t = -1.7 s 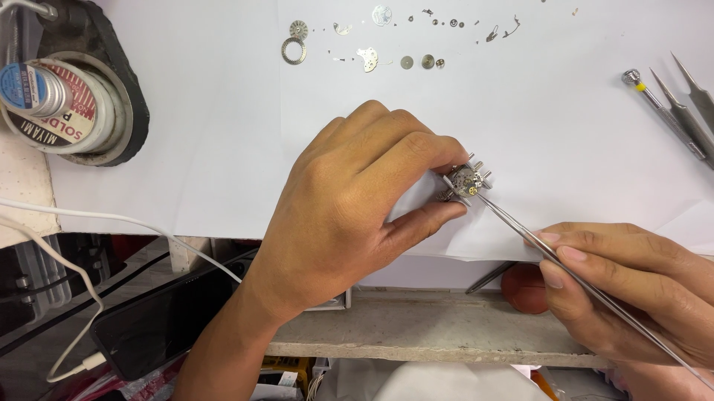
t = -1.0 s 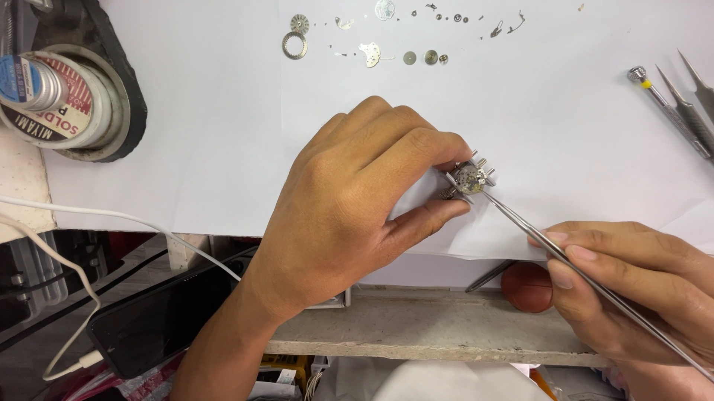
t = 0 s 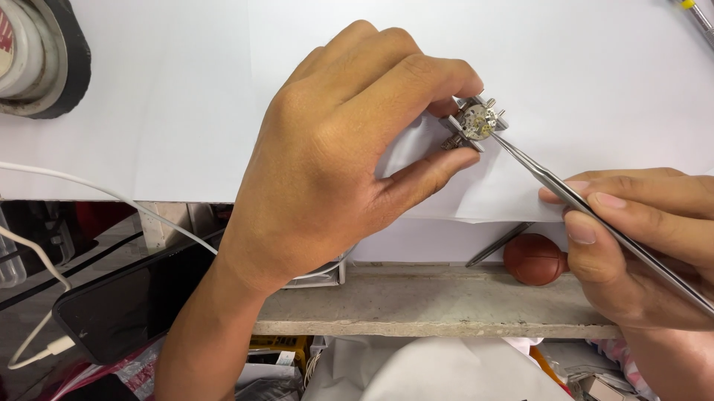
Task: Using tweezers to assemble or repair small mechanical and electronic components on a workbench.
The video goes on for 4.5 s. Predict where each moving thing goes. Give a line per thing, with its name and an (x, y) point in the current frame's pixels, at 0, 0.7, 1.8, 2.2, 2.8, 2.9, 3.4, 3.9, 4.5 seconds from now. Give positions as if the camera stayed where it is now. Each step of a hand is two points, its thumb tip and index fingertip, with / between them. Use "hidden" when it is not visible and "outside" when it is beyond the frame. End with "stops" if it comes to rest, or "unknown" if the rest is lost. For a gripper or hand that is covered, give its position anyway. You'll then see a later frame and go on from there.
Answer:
steel tweezers: (625, 242) (619, 247) (612, 252) stops
right hand: (577, 224)/(606, 207) (573, 218)/(603, 213) (568, 230)/(593, 214) stops

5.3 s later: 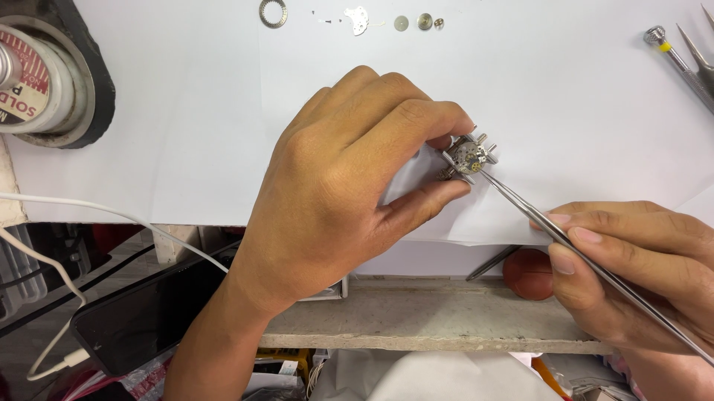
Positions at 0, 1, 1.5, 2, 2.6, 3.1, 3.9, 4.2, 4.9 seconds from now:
steel tweezers: (602, 274) (595, 281) (605, 276) (643, 196) (584, 157) (618, 282) (571, 276) (568, 280) (612, 250)
small brass gear: (438, 23) (438, 23) (438, 23) (438, 23) (441, 27) (497, 146) (473, 169) (471, 170) (479, 162)
left hand: (478, 163)/(455, 141) (478, 162)/(457, 142) (480, 163)/(455, 141) (450, 163)/(456, 148) (445, 175)/(454, 150) (447, 166)/(451, 151) (454, 172)/(449, 150) stops
right hand: (558, 254)/(583, 236) (552, 263)/(575, 239) (566, 252)/(591, 242) (607, 207)/(627, 149) (529, 141)/(520, 95) (593, 288)/(597, 236) (610, 334)/(556, 256) (622, 390)/(554, 255) (579, 234)/(610, 228)

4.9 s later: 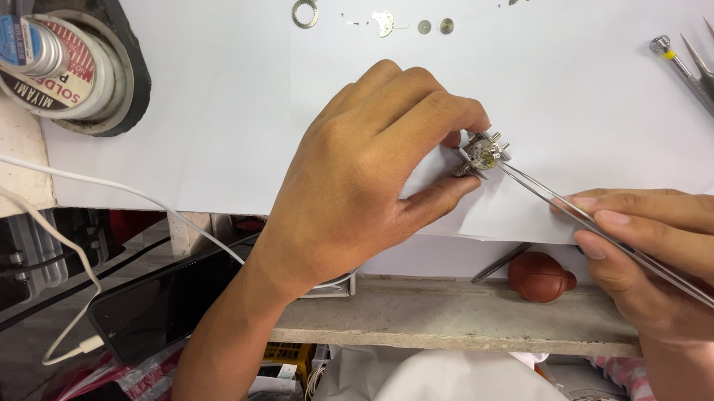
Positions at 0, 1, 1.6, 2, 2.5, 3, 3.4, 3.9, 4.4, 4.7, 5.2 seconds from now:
left hand: (470, 164)/(473, 136) (473, 161)/(473, 136) (473, 163)/(474, 134) (476, 162)/(475, 137) (476, 160)/(476, 135) (475, 158)/(475, 137) (498, 165)/(473, 139) (488, 167)/(475, 135) stops
right hand: (587, 230)/(617, 223) (583, 226)/(605, 219) (585, 227)/(610, 221) (581, 231)/(610, 221) (583, 231)/(613, 225) (579, 237)/(608, 225) (589, 224)/(616, 221) (590, 220)/(591, 243) (585, 231)/(613, 224) (584, 234)/(610, 226) (580, 238)/(603, 226)

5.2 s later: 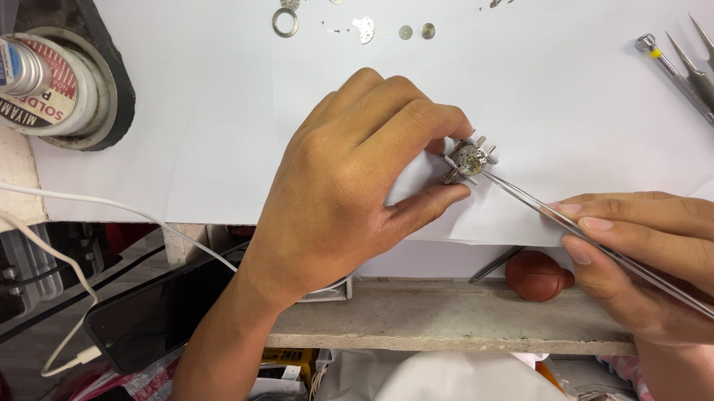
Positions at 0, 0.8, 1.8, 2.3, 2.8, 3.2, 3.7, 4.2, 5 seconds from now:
steel tweezers: (602, 250) (602, 249) (605, 242) (608, 244) (605, 244) (603, 245) (602, 246) (605, 246) (644, 226)
left hand: (474, 168)/(456, 145) (475, 168)/(458, 141) (475, 168)/(458, 141) (477, 169)/(457, 141) (477, 169)/(460, 141) (477, 169)/(459, 141) (478, 171)/(459, 143) (478, 169)/(460, 141) (466, 186)/(434, 152)
right hand: (572, 240)/(594, 228) (572, 235)/(595, 226) (577, 224)/(600, 221) (573, 235)/(602, 225) (578, 230)/(600, 224) (573, 230)/(597, 224) (582, 225)/(593, 233) (577, 231)/(601, 226) (589, 202)/(602, 173)

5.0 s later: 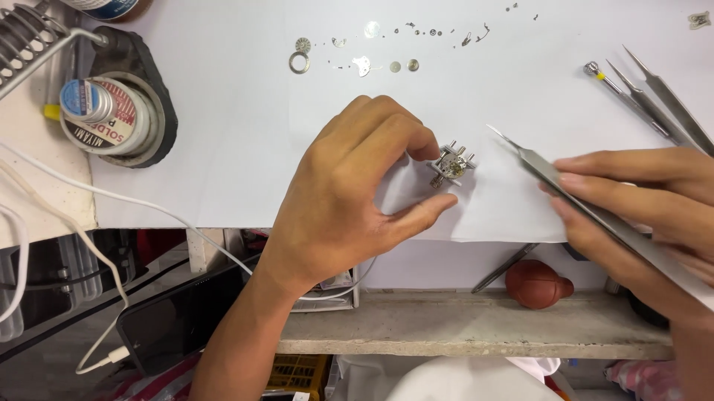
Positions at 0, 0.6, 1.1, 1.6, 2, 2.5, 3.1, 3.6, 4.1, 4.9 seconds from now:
steel tweezers: (608, 221) (511, 163) (584, 249) (531, 290) (526, 293) (525, 290) (526, 290) (593, 278) (585, 271) (556, 187)
metal holder with watch movement: (452, 166) (456, 173) (454, 175) (461, 180) (461, 182) (460, 179) (460, 179) (460, 179) (462, 182) (453, 190)
round metal barrel wheel: (413, 66) (414, 71) (486, 130) (464, 180) (458, 183) (455, 180) (454, 180) (455, 182) (455, 182) hidden
left hand: (453, 190)/(422, 161) (448, 192)/(426, 176) (425, 185)/(446, 140) (466, 194)/(439, 173) (466, 194)/(438, 176) (464, 192)/(438, 174) (465, 192)/(437, 174) (462, 195)/(437, 174) (463, 196)/(439, 176) (440, 203)/(425, 180)
right hand: (562, 203)/(568, 177) (487, 148)/(476, 127) (603, 286)/(555, 217) (517, 275)/(514, 262) (510, 273)/(503, 263) (514, 291)/(501, 262) (518, 284)/(504, 262) (558, 262)/(576, 249) (545, 242)/(559, 230) (536, 197)/(501, 151)

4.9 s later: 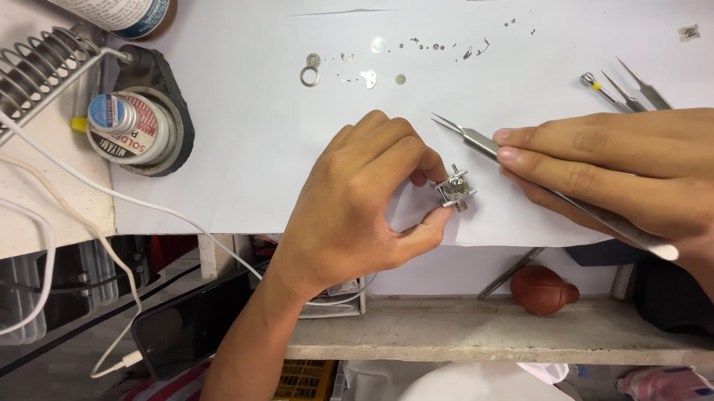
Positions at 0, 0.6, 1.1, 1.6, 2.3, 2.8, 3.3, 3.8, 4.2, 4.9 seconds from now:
steel tweezers: (552, 186) (496, 159) (489, 156) (503, 165) (535, 283) (536, 284) (581, 269) (582, 260) stops
flat silver ratchet wheel: (400, 79) (400, 79) (397, 72) (400, 68) (457, 186) stops
left hand: (443, 204)/(428, 182) (450, 209)/(425, 187) (453, 211)/(426, 183) (449, 210)/(429, 184) (467, 198)/(426, 183) (464, 199)/(430, 183) (459, 200)/(427, 182) (454, 196)/(425, 181) (459, 197)/(426, 182) (454, 191)/(428, 181)
right hand: (534, 197)/(499, 153) (481, 142)/(459, 136) (483, 131)/(458, 134) (511, 212)/(470, 145) (524, 282)/(516, 259) (535, 298)/(516, 262) (541, 256)/(549, 234) (546, 254)/(549, 227) (546, 247)/(559, 228) (546, 243)/(555, 228)

